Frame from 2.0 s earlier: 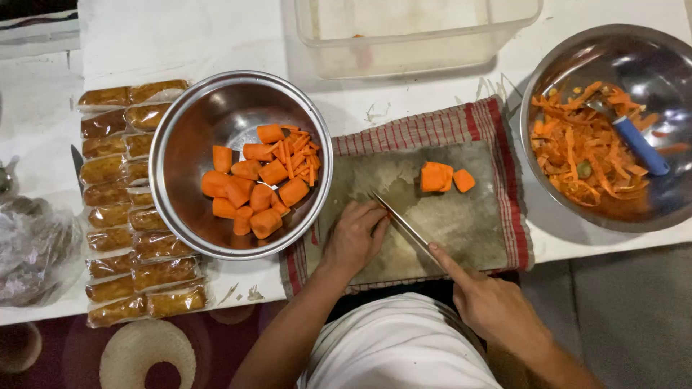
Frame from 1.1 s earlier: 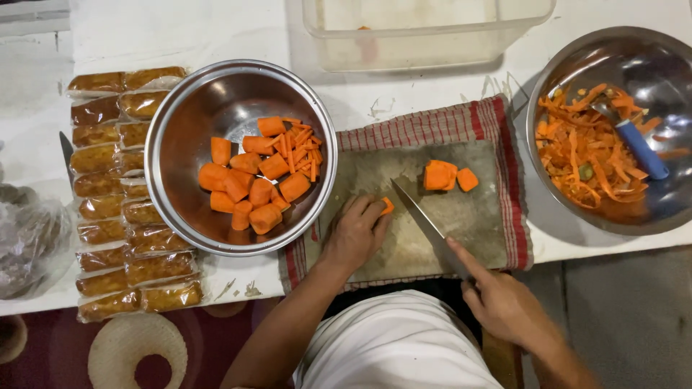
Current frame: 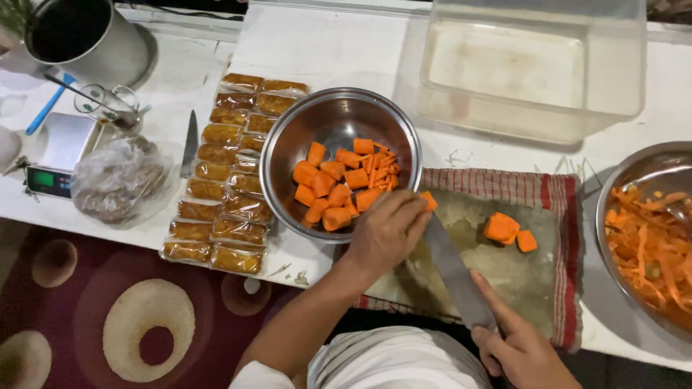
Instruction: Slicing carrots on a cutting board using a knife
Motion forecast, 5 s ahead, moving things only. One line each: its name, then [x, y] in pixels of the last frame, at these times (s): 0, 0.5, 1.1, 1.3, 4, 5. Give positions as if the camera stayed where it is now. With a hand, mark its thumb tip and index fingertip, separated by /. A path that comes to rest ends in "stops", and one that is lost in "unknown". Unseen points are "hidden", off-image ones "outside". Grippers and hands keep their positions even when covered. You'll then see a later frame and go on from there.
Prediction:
large kitchen knife with dark handle: [467, 294] [520, 303] [574, 317] [574, 322] [471, 239] [471, 239]
bunch of thin carrot sticks: [426, 202] [365, 167] hidden hidden hidden hidden
carrot slice cut into sticks: [497, 228] [501, 229] [505, 230] [505, 231] [435, 226] [432, 244]
left hand: [430, 212]/[426, 202] [361, 159]/[361, 154] [495, 254]/[506, 222] [497, 241]/[506, 223] [417, 256]/[421, 249] [436, 247]/[440, 235]
right hand: [475, 333]/[475, 272] [523, 346]/[535, 281] [563, 350]/[599, 300] [562, 355]/[599, 309] [611, 90]/[605, 60] [486, 285]/[488, 248]

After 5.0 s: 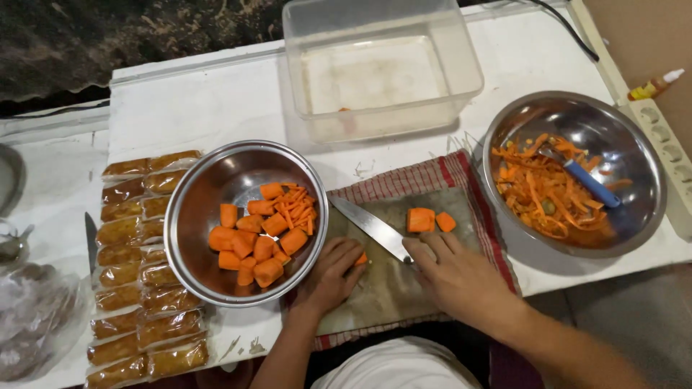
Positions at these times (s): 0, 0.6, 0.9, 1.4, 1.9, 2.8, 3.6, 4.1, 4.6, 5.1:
large kitchen knife with dark handle: [391, 242] [387, 237] [400, 251] [429, 250] [410, 271] [408, 280] [407, 269] [411, 278] [403, 267] [411, 272]
carrot slice cut into sticks: [361, 258] [364, 252] [368, 249] [372, 246] [371, 247] [373, 246] [373, 244] [371, 241] [373, 242] [371, 250]
left hand: [364, 260]/[363, 248] [371, 262]/[360, 242] [367, 260]/[369, 244] [378, 255]/[373, 245] [375, 254]/[371, 242] [375, 249]/[372, 239] [377, 255]/[370, 246] [377, 253]/[371, 245] [379, 252]/[375, 245] [376, 259]/[373, 246]
right hand: [415, 280]/[404, 246] [408, 270]/[405, 241] [426, 272]/[420, 246] [441, 286]/[444, 259] [436, 310]/[420, 267] [443, 322]/[419, 282] [439, 313]/[417, 269] [446, 325]/[420, 282] [436, 310]/[412, 268] [435, 310]/[417, 264]

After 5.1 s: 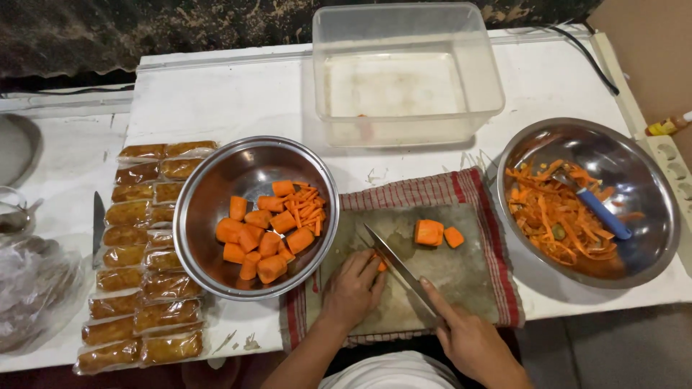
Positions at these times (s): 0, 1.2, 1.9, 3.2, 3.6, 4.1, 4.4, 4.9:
large kitchen knife with dark handle: [416, 289] [409, 289] [410, 287] [408, 292] [401, 276] [417, 291] [409, 290] [406, 293]
left hand: [384, 271]/[382, 258] [379, 266]/[376, 259] [380, 268]/[375, 260] [373, 261]/[374, 259] [376, 264]/[375, 262] [372, 269]/[374, 266] stops
right hand: [438, 329]/[423, 281] [441, 335]/[416, 290] [434, 331]/[415, 283] [440, 339]/[418, 291] [437, 326]/[410, 279] [447, 331]/[424, 282] [439, 332]/[416, 284] [445, 339]/[414, 291]

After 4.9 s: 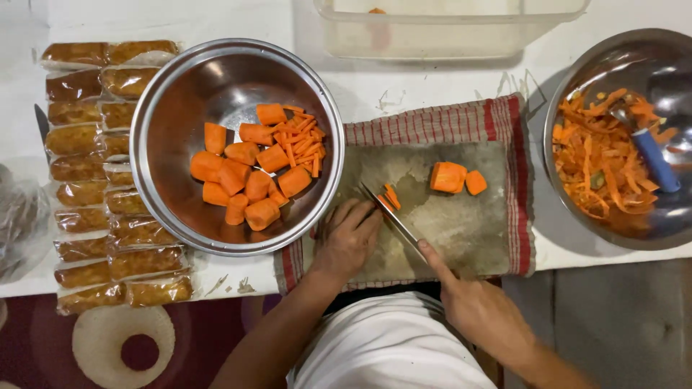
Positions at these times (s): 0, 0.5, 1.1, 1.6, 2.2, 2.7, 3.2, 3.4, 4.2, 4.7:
large kitchen knife with dark handle: [414, 242] [422, 245] [454, 276] [445, 273] [441, 281] [406, 260] [479, 249] [522, 251] [508, 260] [464, 250]
carrot slice cut into sticks: [389, 199] [388, 196] [390, 198] [392, 208] [398, 207] [311, 146] [287, 162] hidden hidden hidden
carrot slice cut into sticks: hidden hidden hidden hidden [441, 179] [441, 179] [441, 179] [441, 179] [443, 179] [398, 210]
left hand: [375, 218]/[380, 211] [376, 217]/[380, 212] [386, 203]/[392, 190] [396, 216]/[392, 200] [395, 222]/[392, 204] [317, 167]/[301, 144] [297, 163]/[292, 154] [401, 202]/[398, 199] [432, 189]/[447, 170] [391, 224]/[403, 194]
right hand: [451, 292]/[424, 241] [439, 275]/[427, 225] [463, 309]/[461, 257] [450, 303]/[447, 250] [449, 313]/[447, 257] [422, 301]/[416, 236] [481, 287]/[501, 228] [514, 288]/[549, 233] [502, 297]/[526, 244] [468, 289]/[479, 236]

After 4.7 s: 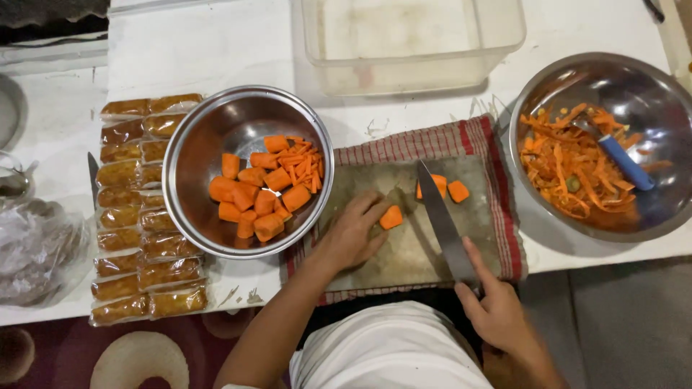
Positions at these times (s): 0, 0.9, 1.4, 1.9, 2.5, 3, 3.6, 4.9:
large kitchen knife with dark handle: [454, 251] [422, 251] [412, 235] [424, 246] [419, 251] [412, 236] [421, 240] [409, 229]
carrot slice cut into sticks: [390, 217] [387, 212] [388, 212] [391, 213] [392, 206] stops
left hand: [386, 231]/[393, 202] [394, 218]/[393, 209] stops
right hand: [461, 288]/[467, 237] [439, 303]/[429, 258] [442, 287]/[422, 238] [445, 293]/[432, 245] [444, 302]/[427, 256] [443, 284]/[419, 238] [444, 284]/[431, 237] [435, 273]/[414, 226]

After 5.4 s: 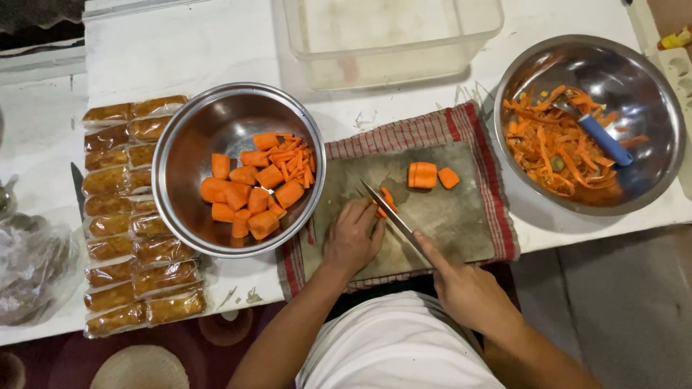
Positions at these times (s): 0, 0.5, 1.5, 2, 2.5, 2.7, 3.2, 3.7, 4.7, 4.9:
large kitchen knife with dark handle: [412, 238] [410, 238] [401, 225] [412, 235] [405, 236] [406, 237] [404, 229] [446, 255] [422, 251] [418, 255]
left hand: [382, 218]/[378, 205] [381, 214]/[377, 204] [379, 214]/[378, 205] [378, 216]/[375, 211] [374, 209]/[375, 206] [373, 207]/[374, 206] [375, 211]/[375, 207] [381, 211]/[395, 187] [394, 212]/[387, 195] [392, 211]/[384, 194]
right hand: [440, 280]/[418, 233] [444, 283]/[418, 237] [430, 270]/[407, 223] [433, 275]/[420, 226] [431, 276]/[415, 231] [433, 279]/[413, 234] [424, 260]/[406, 213] [457, 287]/[450, 238] [431, 282]/[426, 235] [424, 286]/[420, 235]

